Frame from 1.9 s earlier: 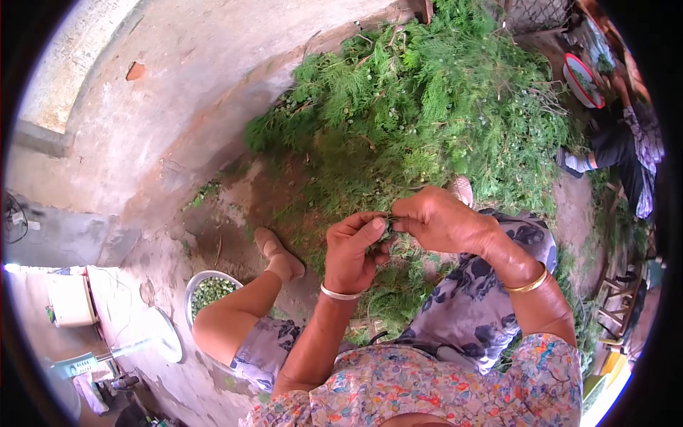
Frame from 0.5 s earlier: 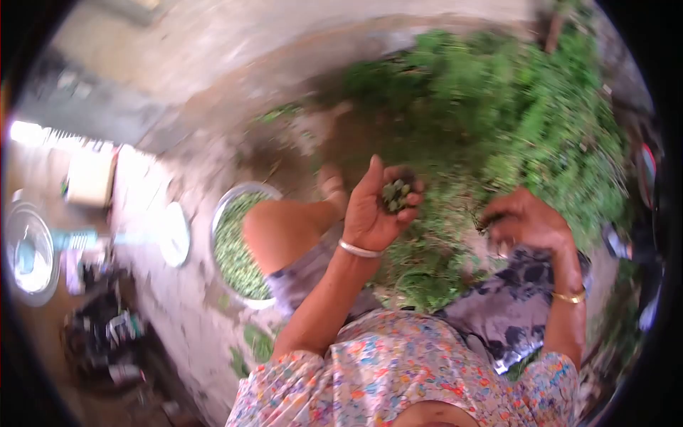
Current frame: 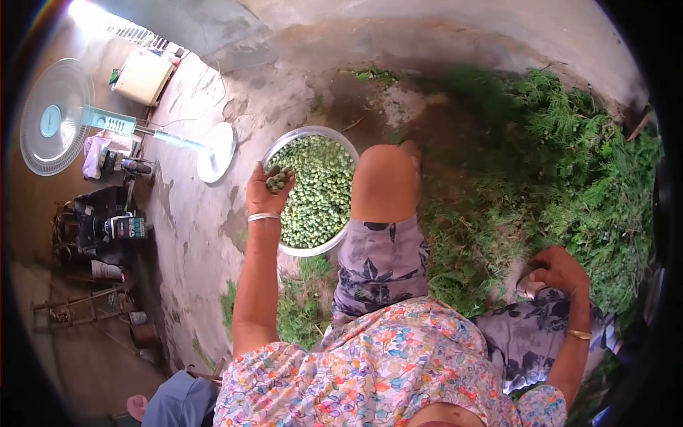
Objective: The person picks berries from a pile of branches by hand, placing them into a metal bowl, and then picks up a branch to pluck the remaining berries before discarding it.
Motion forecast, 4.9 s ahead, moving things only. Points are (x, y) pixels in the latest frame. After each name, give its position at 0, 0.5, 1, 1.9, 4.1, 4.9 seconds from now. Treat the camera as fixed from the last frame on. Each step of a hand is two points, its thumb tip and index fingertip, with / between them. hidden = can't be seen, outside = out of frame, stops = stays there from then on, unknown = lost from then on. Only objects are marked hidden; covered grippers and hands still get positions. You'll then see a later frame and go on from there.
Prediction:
large cypress branch: hidden hidden hidden (574, 237) (526, 136) (551, 120)
left hand: (255, 164)/(275, 165) (306, 118)/(313, 126) (505, 182)/(504, 168) (563, 231)/(557, 225) (564, 136)/(560, 133) (550, 122)/(553, 117)
right hand: (535, 275)/(535, 265) (532, 290)/(525, 268) (548, 286)/(546, 266) (553, 285)/(560, 264) (549, 193)/(551, 161) (556, 193)/(569, 157)

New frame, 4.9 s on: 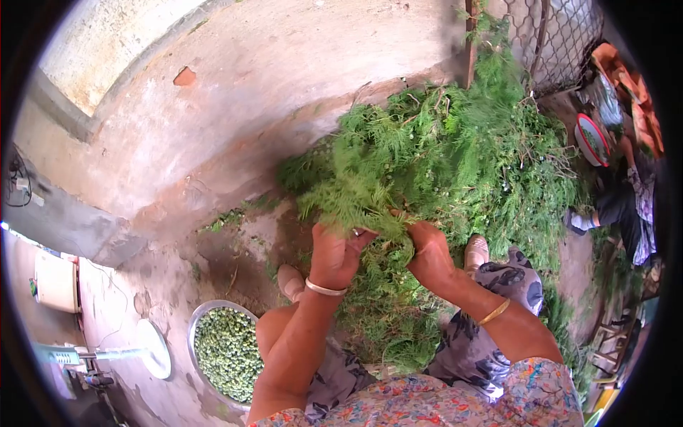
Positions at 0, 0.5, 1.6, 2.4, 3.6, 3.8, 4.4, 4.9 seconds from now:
large cypress branch: (355, 201) (338, 222) (396, 221) (397, 245) (404, 232) (397, 231) (396, 229) (398, 239)
left hand: (350, 214)/(356, 196) (343, 201)/(355, 197) (399, 229)/(402, 228) (389, 243)/(394, 235) (400, 240)/(398, 237) (390, 238)/(383, 234) (409, 240)/(405, 240) (380, 230)/(385, 242)
right hand: (410, 252)/(399, 214) (396, 278)/(382, 241) (416, 227)/(419, 221) (431, 201)/(427, 207) (452, 183)/(444, 189) (436, 207)/(432, 212) (419, 227)/(422, 219) (431, 205)/(430, 218)

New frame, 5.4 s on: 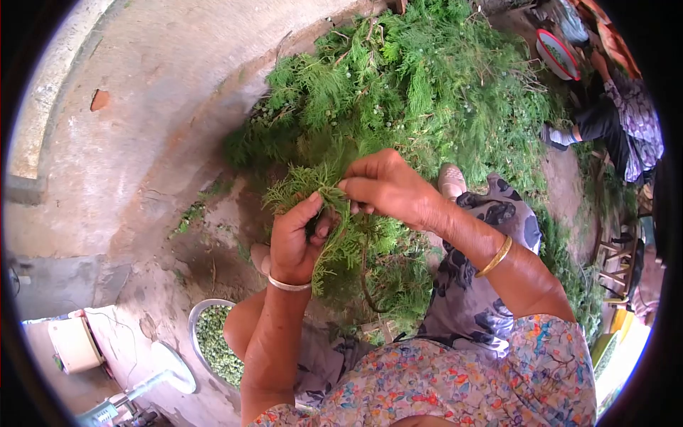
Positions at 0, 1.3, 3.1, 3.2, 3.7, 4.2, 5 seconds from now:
large cypress branch: (333, 211) (322, 143) hidden hidden hidden hidden hidden
handful of green berries: hidden hidden hidden hidden (465, 161) (460, 162) (449, 176)
left hand: (314, 196)/(327, 200) (247, 190)/(270, 187) (443, 183)/(431, 159) (349, 184)/(340, 176) (357, 231)/(358, 223) (353, 237)/(355, 228) (369, 234)/(366, 231)
right hand: (341, 188)/(350, 199) (356, 158)/(365, 171) (452, 211)/(450, 199) (428, 189)/(432, 187) (440, 158)/(434, 167) (433, 164)/(427, 166) (429, 179)/(425, 185)

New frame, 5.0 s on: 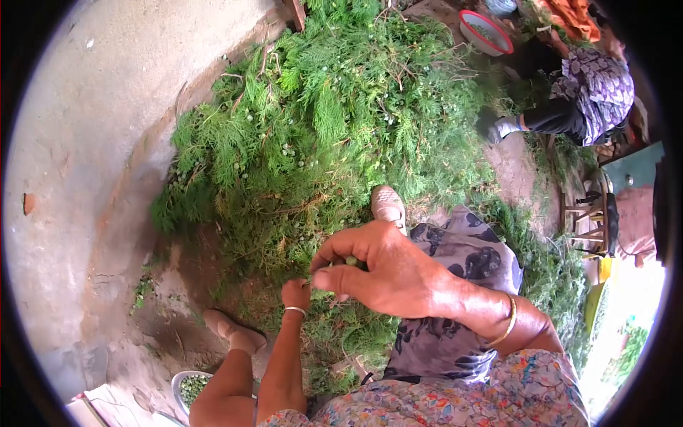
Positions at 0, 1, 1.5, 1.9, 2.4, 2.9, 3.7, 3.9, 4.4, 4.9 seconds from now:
small cypress sprig: hidden hidden hidden (278, 282) (247, 308) (245, 266) (199, 273) (218, 281) (214, 285) (217, 290)
left hand: (310, 282)/(306, 279) (316, 254)/(304, 235) (307, 264)/(303, 272) (269, 296)/(262, 295) (261, 329)/(251, 321) (222, 304)/(239, 293) (212, 309)/(213, 299) (232, 316)/(232, 310) stops
right hand: (318, 279)/(320, 278) (336, 237)/(335, 240) (334, 241)/(336, 254) (283, 266)/(300, 278) (247, 300)/(262, 303) (258, 321)/(261, 317) (243, 327)/(235, 305) (246, 298)/(240, 278) (233, 280)/(244, 294) (234, 281)/(243, 286)

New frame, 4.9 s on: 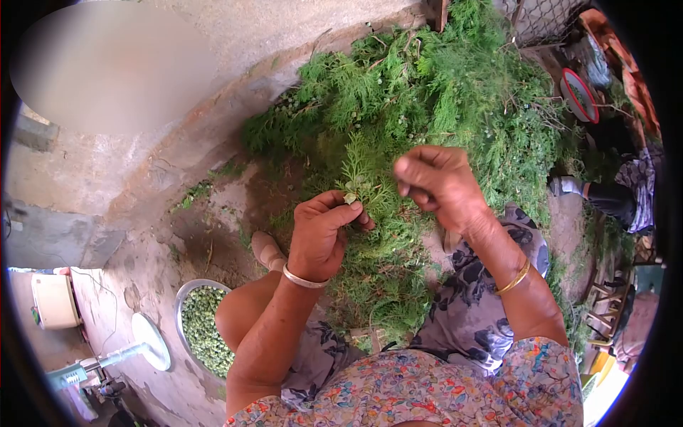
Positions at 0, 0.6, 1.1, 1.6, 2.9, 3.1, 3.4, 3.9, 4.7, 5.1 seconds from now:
small cypress sprig: (357, 177) (381, 179) (378, 176) (366, 185) (386, 202) (387, 208) (413, 218) (366, 177) (415, 279) hidden
handful of green berries: hidden (414, 190) (411, 185) (418, 177) (427, 185) (433, 180) (441, 173) (455, 160) (475, 174) (487, 180)
left hand: (358, 206)/(361, 199) (376, 213)/(380, 204) (374, 210)/(380, 203) (364, 204)/(366, 199) (377, 218)/(379, 212) (380, 221)/(383, 217) (383, 218)/(386, 215) (335, 192)/(342, 189) (396, 278)/(397, 274) (373, 274)/(377, 258)
right hand: (402, 163)/(400, 173) (391, 205)/(390, 191) (390, 202)/(389, 193) (414, 152)/(401, 165) (399, 201)/(399, 196) (394, 213)/(394, 207) (415, 166)/(416, 165) (453, 131)/(447, 143) (469, 145)/(463, 162) (481, 150)/(473, 171)

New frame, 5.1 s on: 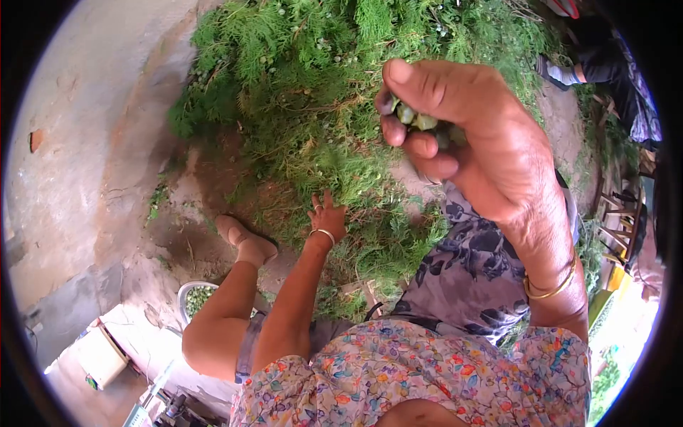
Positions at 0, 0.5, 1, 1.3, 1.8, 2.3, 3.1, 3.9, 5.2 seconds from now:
cypress sprig with berries: hidden (310, 181) (292, 173) (259, 175) (265, 196) (257, 179) (249, 177) (239, 209) (254, 217)
handful of green berries: (422, 121) (413, 132) (362, 142) (353, 136) (339, 127) (325, 119) hidden hidden hidden
left hand: (343, 229)/(344, 209) (336, 202)/(329, 194) (291, 189)/(291, 184) (258, 212)/(251, 193) (282, 216)/(272, 198) (250, 205)/(255, 195) (261, 211)/(268, 201) (222, 234)/(228, 201) (247, 242)/(257, 224)
right hand: (387, 61)/(388, 106) (371, 59)/(378, 118) (304, 76)/(332, 121) (279, 149)/(288, 139) (281, 184)/(283, 177) (274, 100)/(274, 106) (270, 189)/(278, 176) (264, 117)/(285, 125) (298, 157)/(299, 146)

